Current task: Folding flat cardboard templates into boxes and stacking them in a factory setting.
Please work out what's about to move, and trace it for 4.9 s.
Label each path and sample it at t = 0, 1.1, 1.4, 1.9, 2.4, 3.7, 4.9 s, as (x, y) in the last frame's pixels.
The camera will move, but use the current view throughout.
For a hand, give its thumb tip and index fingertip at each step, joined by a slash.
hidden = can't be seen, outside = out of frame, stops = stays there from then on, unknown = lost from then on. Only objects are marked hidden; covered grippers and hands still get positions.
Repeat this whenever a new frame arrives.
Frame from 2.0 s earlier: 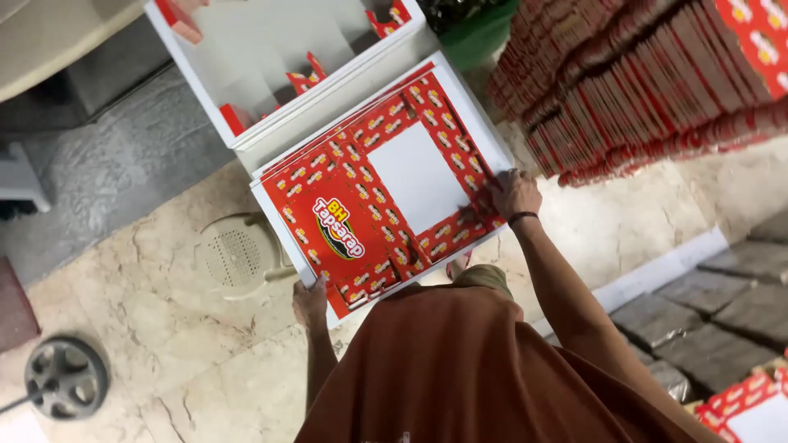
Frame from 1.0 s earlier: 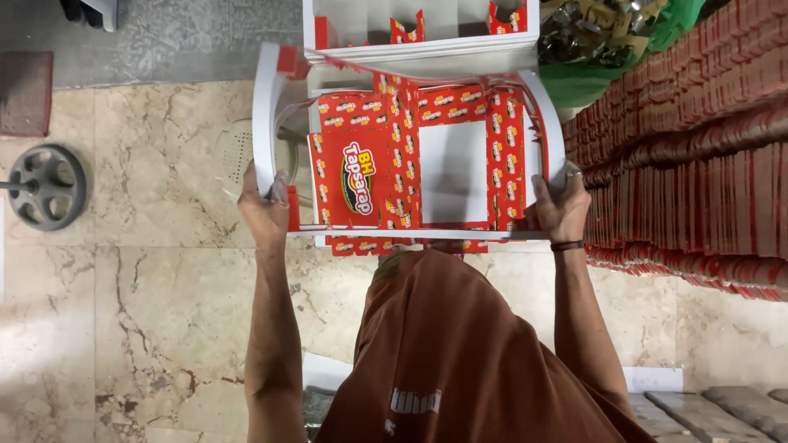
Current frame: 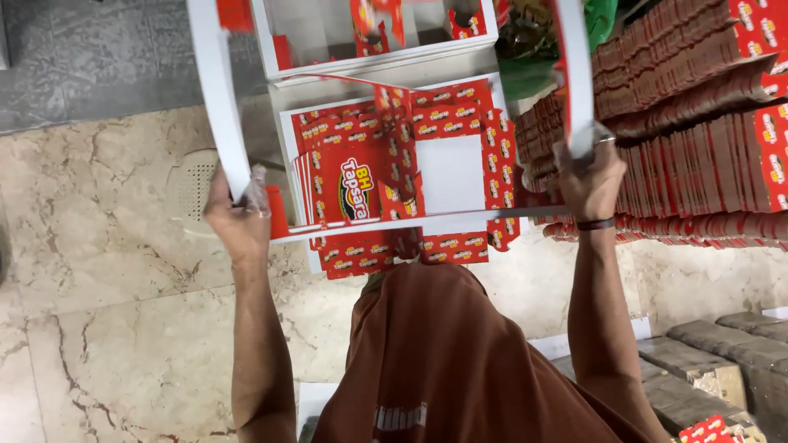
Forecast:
bunch of white cardboard offcut frames: (400, 92) (403, 191) (397, 180) (396, 177) (395, 180) (393, 43) outside
left hand: (260, 172)/(240, 156) (312, 210)/(278, 197) (307, 144)/(276, 112) (310, 143)/(292, 135) (310, 145)/(301, 123) (260, 167)/(252, 164) (299, 80)/(301, 69)
right hand: (558, 143)/(576, 133) (501, 219)/(522, 208) (505, 220)/(517, 212) (505, 219)/(522, 211) (506, 220)/(521, 213) (536, 84)/(555, 78) (482, 9)/(502, 2)

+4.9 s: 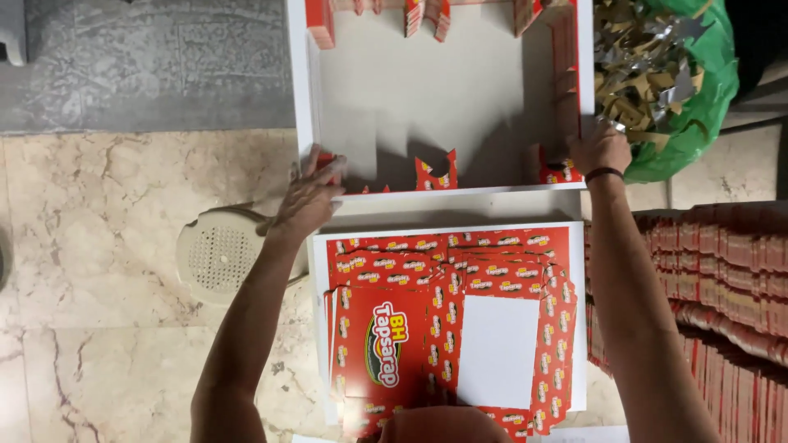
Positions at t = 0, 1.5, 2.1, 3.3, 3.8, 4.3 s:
bunch of red printed cardboard box templates: (449, 345) (449, 345) (446, 349) (433, 338) (476, 366) (580, 316)
bunch of white cardboard offcut frames: (443, 80) hidden hidden (440, 107) stops
left hand: (341, 208)/(345, 194) (347, 441)/(326, 423) (348, 428)/(339, 407) (326, 357)/(321, 343) (375, 435)/(368, 387) (433, 313)/(431, 270)
right hand: (572, 138)/(597, 131) outside outside (533, 371)/(551, 356) unknown

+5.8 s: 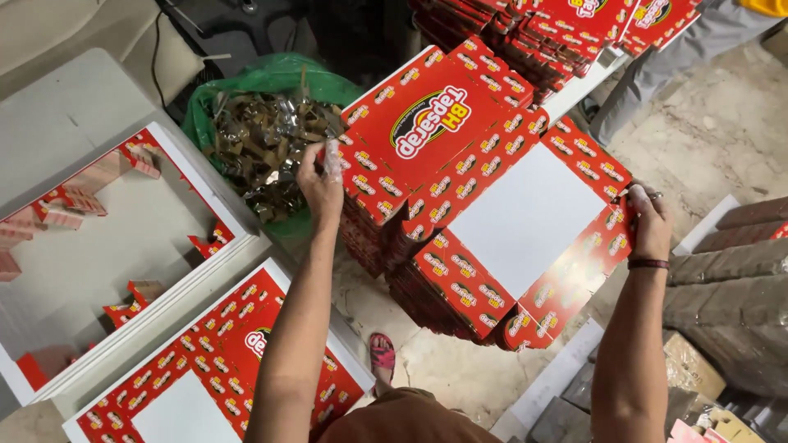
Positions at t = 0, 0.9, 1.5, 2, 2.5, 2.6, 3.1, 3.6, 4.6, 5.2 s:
bunch of red printed cardboard box templates: (480, 191) (444, 196) (444, 196) (444, 196) (444, 196) (444, 196) (444, 196) (444, 196) hidden hidden
bunch of red printed cardboard box templates: (222, 394) outside outside outside outside outside outside outside (155, 424) outside
left hand: (329, 145)/(335, 147) outside outside outside outside outside (320, 390)/(312, 351) (285, 367)/(259, 332) (276, 357)/(280, 323) (274, 355)/(276, 319)
right hand: (636, 188)/(630, 182) (351, 361)/(358, 358) (347, 359)/(368, 354) (315, 393)/(339, 380) (333, 415)/(339, 414) (338, 414)/(347, 416) (336, 393)/(354, 389) (313, 399)/(340, 405) (266, 304)/(300, 293) (232, 328)/(259, 301)

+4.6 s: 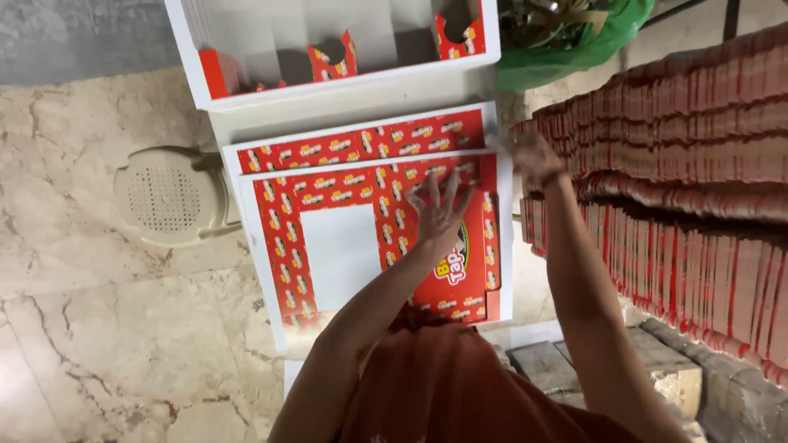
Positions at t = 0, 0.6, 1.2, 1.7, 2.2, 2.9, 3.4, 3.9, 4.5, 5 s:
bunch of red printed cardboard box templates: (384, 244) (385, 258) (385, 253) (384, 243) (391, 251) (395, 256) (392, 258) (385, 270) (379, 278) (387, 273)
left hand: (447, 219)/(472, 190) (455, 219)/(477, 186) (394, 303)/(425, 263) (397, 308)/(434, 277) (409, 301)/(452, 276) (393, 311)/(432, 281) (362, 323)/(394, 290) (305, 322)/(341, 288) (292, 293)/(336, 261) (309, 236)/(307, 199)
right hand: (472, 163)/(501, 170) (452, 176)/(478, 159) (566, 293)/(538, 291) (413, 314)/(407, 315) (425, 310)/(409, 326) (421, 319)/(413, 329) (416, 328)/(408, 338) (293, 362)/(305, 350) (277, 371)/(283, 351) (287, 352)/(291, 357)

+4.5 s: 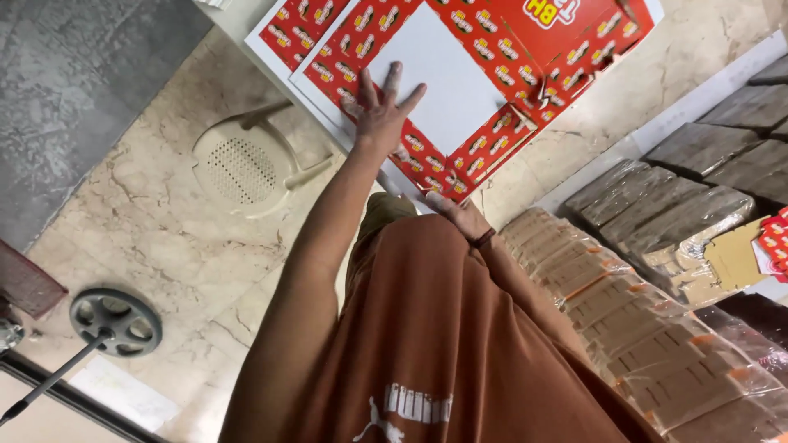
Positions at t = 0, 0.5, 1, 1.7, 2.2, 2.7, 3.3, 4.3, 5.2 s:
bunch of red printed cardboard box templates: (480, 52) (485, 50) (480, 87) (531, 130) (451, 87) (459, 105) (434, 31) (455, 14) (470, 17)
left hand: (398, 146)/(423, 84) (382, 75)/(359, 30) (384, 187)/(372, 172) (480, 237)/(467, 223) (513, 206)/(519, 199) (422, 199)/(420, 191) (461, 117)/(441, 109) (556, 43)/outside (519, 74)/(524, 10)
right hand: (428, 194)/(422, 185) (425, 190)/(431, 206) (518, 202)/(520, 196) (656, 190)/(650, 191) (732, 3)/(698, 45) (576, 119)/(578, 131) (574, 16)/(601, 15) (608, 34)/(600, 55) (612, 49)/(589, 65)

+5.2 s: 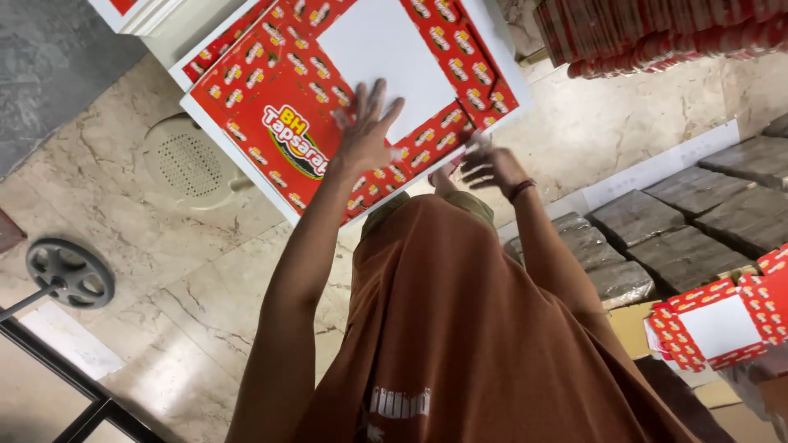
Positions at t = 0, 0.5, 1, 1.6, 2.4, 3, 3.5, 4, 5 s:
bunch of red printed cardboard box templates: (351, 96) (340, 111) (337, 118) (346, 100) (346, 93) (343, 91) (351, 103) stops
bunch of white cardboard offcut frames: hidden hidden hidden (344, 102) (334, 92) (319, 101) outside outside outside
left hand: (400, 150)/(407, 97) (370, 159)/(393, 108) (306, 165)/(264, 147) (296, 204)/(268, 205) (244, 200)/(226, 199) (232, 212)/(213, 214) outside outside outside
right hand: (471, 151)/(459, 156) (372, 180)/(373, 208) (413, 195)/(417, 202) (495, 69)/(517, 58) (490, 45)/(509, 12) (487, 49)/(507, 8) outside outside outside

